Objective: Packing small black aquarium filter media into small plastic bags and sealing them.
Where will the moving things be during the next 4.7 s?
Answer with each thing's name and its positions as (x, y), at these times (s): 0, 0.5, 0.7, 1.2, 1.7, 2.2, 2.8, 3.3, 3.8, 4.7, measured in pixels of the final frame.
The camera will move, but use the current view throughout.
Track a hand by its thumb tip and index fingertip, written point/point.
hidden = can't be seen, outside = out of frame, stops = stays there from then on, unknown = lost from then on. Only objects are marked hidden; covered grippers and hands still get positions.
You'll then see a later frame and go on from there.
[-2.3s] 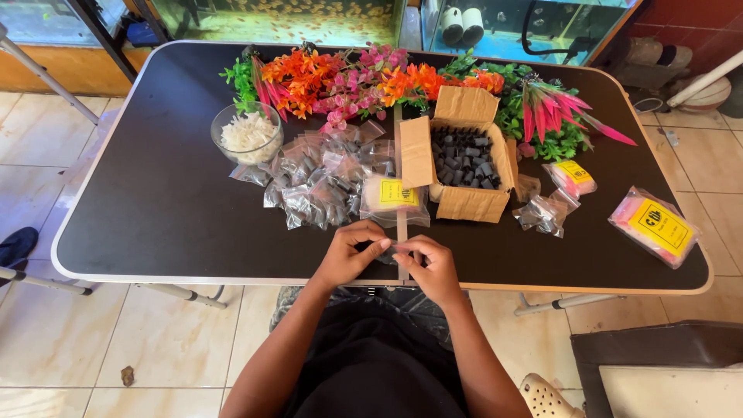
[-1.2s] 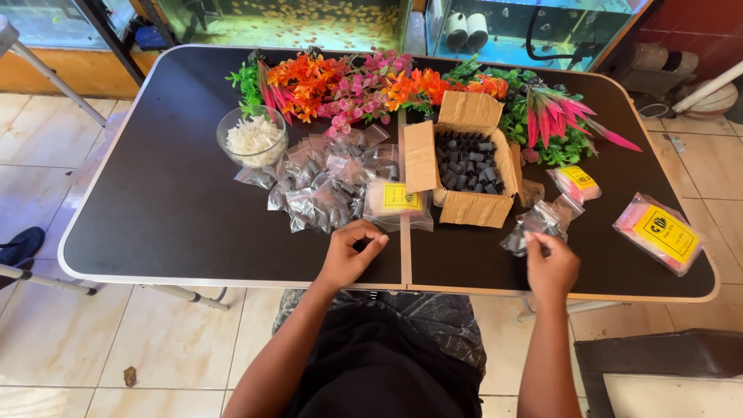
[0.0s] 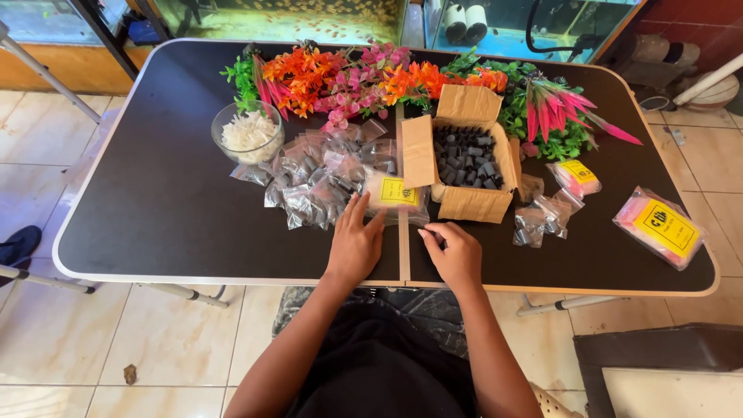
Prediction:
small clear zip bag: hidden hidden hidden hidden hidden (387, 218) (406, 235) stops
left hand: (379, 225)/(385, 211) (387, 217)/(385, 202) (385, 214)/(383, 209) (376, 213)/(388, 207) (384, 211)/(384, 209) (396, 225)/(389, 224) (400, 234)/(397, 232) (390, 227)/(391, 228) (398, 238)/(391, 233) (407, 252)/(410, 249)
right hand: (422, 232)/(425, 228) (420, 234)/(423, 231) (420, 235)/(423, 231) (419, 234)/(423, 232) (420, 234)/(423, 233) (420, 235)/(424, 231) (419, 236)/(413, 232) (422, 237)/(419, 236) (409, 238)/(409, 236) (400, 254)/(409, 261)

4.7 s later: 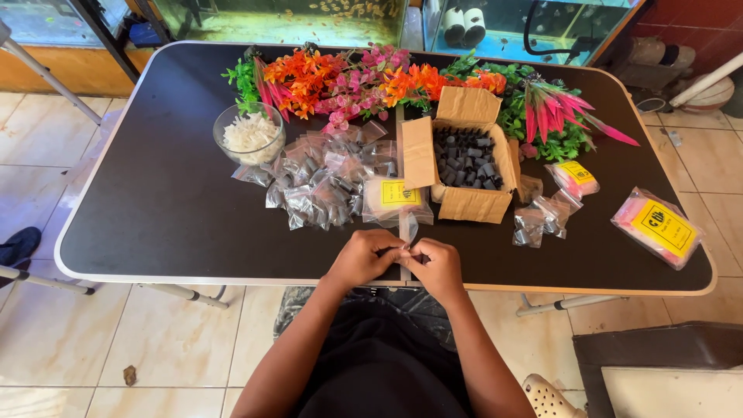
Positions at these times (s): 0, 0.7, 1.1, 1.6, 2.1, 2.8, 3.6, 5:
small clear zip bag: (407, 231) (405, 233) (404, 233) (403, 232) (402, 231) (402, 231) (403, 232) (407, 249)
left hand: (407, 251)/(410, 247) (401, 247)/(400, 245) (401, 249)/(398, 251) (403, 252)/(400, 255) (402, 251)/(397, 256) (401, 250)/(395, 257) (402, 250)/(394, 257) (407, 262)/(414, 232)

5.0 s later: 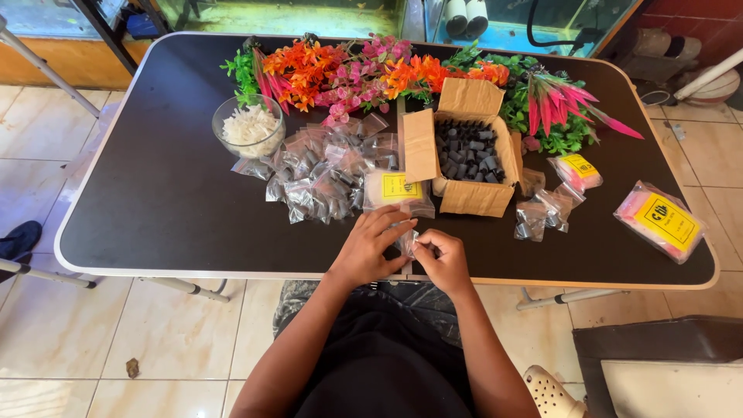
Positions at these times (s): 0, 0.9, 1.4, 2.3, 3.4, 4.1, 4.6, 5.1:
left hand: (408, 256)/(415, 225) (409, 254)/(410, 229) (410, 256)/(412, 230) (395, 227)/(393, 205) (391, 226)/(384, 199) (383, 219)/(388, 205) (386, 220)/(384, 202) (418, 261)/(414, 232)
right hand: (414, 245)/(412, 248) (415, 247)/(403, 241) (409, 250)/(405, 242) (418, 241)/(409, 235) (420, 238)/(409, 227) (420, 238)/(408, 231) (420, 243)/(409, 243) (417, 250)/(408, 250)

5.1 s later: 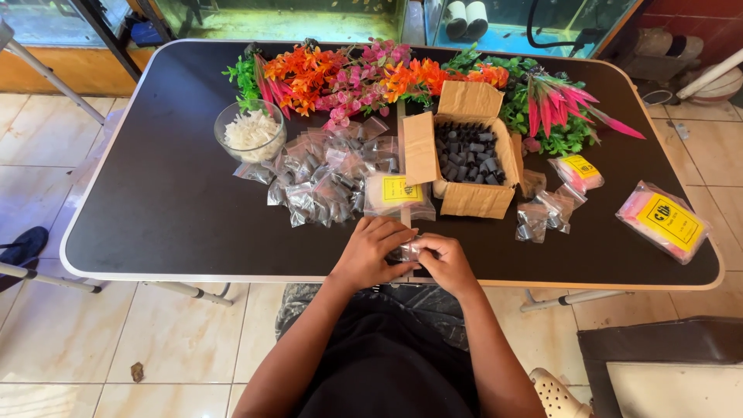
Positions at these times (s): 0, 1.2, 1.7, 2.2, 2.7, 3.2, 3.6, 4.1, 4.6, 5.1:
small clear zip bag: (405, 252) (406, 247) (404, 243) (405, 243) (405, 245) (401, 240) (399, 235) (399, 236) (401, 240) (397, 244)
small black filter media piece: hidden hidden hidden hidden (456, 139) (466, 209) (421, 225) (417, 231) (399, 243) (390, 247)
left hand: (419, 263)/(415, 235) (414, 258)/(408, 233) (415, 255)/(408, 225) (418, 257)/(410, 228) (417, 257)/(409, 229) (413, 252)/(403, 225) (409, 251)/(399, 224) (408, 252)/(399, 222) (413, 256)/(406, 228) (411, 254)/(404, 228)
right hand: (418, 253)/(410, 253) (419, 238)/(421, 233) (474, 161)/(479, 154) (469, 151)/(474, 143) (451, 141)/(456, 134) (455, 206)/(466, 202) (426, 229)/(425, 218) (417, 238)/(421, 223) (411, 240)/(411, 226) (410, 242)/(414, 237)

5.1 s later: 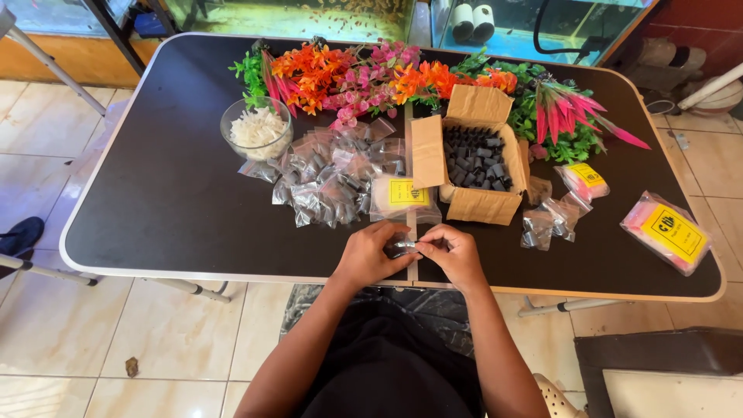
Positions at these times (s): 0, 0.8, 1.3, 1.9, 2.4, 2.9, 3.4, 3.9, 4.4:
small black filter media piece: (395, 250) (396, 249) (397, 247) (394, 266) (392, 268) (396, 265) stops
left hand: (415, 257)/(409, 230) (412, 258)/(410, 232) (408, 259)/(410, 221) (412, 255)/(411, 234) (412, 267)/(410, 226) (409, 238)/(410, 241) (407, 235)/(407, 240) (410, 247)/(409, 243) (405, 247)/(407, 241)
right hand: (415, 245)/(419, 240) (408, 246)/(404, 251) (427, 238)/(419, 239) (418, 239)/(413, 229) (402, 245)/(403, 242) (406, 247)/(407, 243) (414, 239)/(414, 238) (413, 239)/(413, 238) (409, 247)/(408, 244)

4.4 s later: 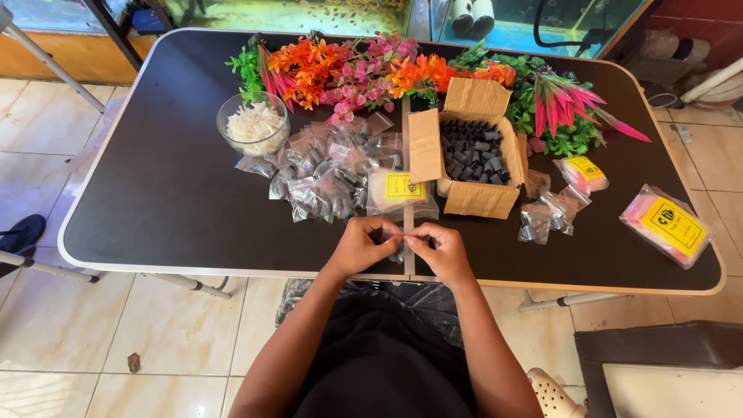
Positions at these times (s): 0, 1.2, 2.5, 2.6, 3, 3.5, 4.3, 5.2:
small clear zip bag: (398, 247) (398, 247) (395, 245) (395, 246) (406, 240) stops
left hand: (400, 241)/(403, 235) (401, 238)/(402, 238) (398, 225)/(402, 237) (397, 222)/(402, 235) (403, 233)/(407, 226) (405, 238)/(402, 231) (402, 226)/(402, 226) (403, 227)/(402, 240)
right hand: (404, 240)/(404, 237) (408, 240)/(409, 238) (403, 237)/(405, 232) (403, 237)/(405, 235) (414, 228)/(412, 227) (397, 241)/(403, 226) (405, 236)/(407, 228) (412, 229)/(411, 228)

